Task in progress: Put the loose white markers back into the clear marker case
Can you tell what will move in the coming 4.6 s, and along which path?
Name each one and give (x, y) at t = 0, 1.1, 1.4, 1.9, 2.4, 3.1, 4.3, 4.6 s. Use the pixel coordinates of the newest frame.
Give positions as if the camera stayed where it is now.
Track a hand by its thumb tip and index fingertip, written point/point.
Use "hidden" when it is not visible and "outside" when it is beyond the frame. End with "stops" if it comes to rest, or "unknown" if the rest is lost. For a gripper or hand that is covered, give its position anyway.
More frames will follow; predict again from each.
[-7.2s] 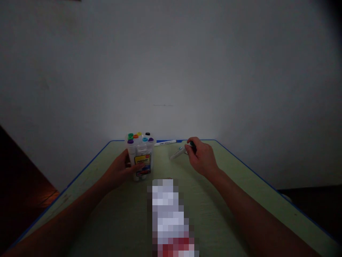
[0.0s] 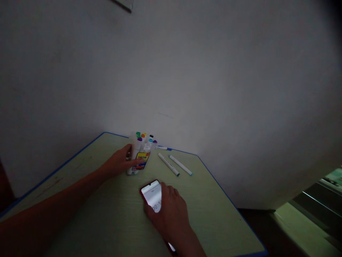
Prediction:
red-cased smartphone: (160, 213) (168, 208) stops
right hand: (152, 203)/(158, 185) (162, 216)/(164, 185) (162, 216)/(164, 185) (180, 195)/(177, 189) (186, 217)/(180, 202) (190, 217)/(186, 203) (183, 214)/(179, 200) (183, 216)/(178, 202)

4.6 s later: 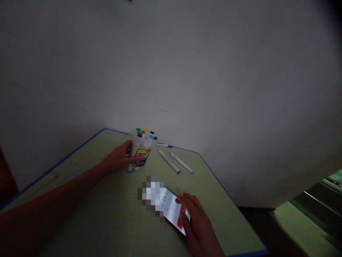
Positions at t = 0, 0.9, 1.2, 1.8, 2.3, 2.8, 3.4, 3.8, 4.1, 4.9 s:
right hand: (183, 213)/(178, 199) (187, 214)/(183, 198) (186, 213)/(182, 198) (190, 211)/(186, 204) (174, 226)/(167, 210) (190, 219)/(185, 205) (156, 207)/(155, 183) (159, 211)/(159, 185) (160, 210)/(159, 186) (156, 208)/(157, 185)

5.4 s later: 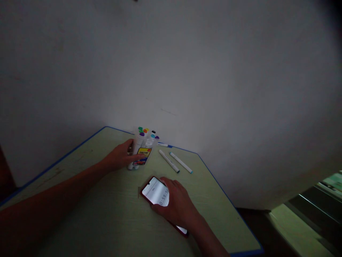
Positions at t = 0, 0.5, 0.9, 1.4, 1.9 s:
right hand: (156, 207)/(157, 183) (155, 208)/(157, 182) (156, 209)/(159, 181) (180, 227)/(181, 193) (168, 224)/(173, 196)

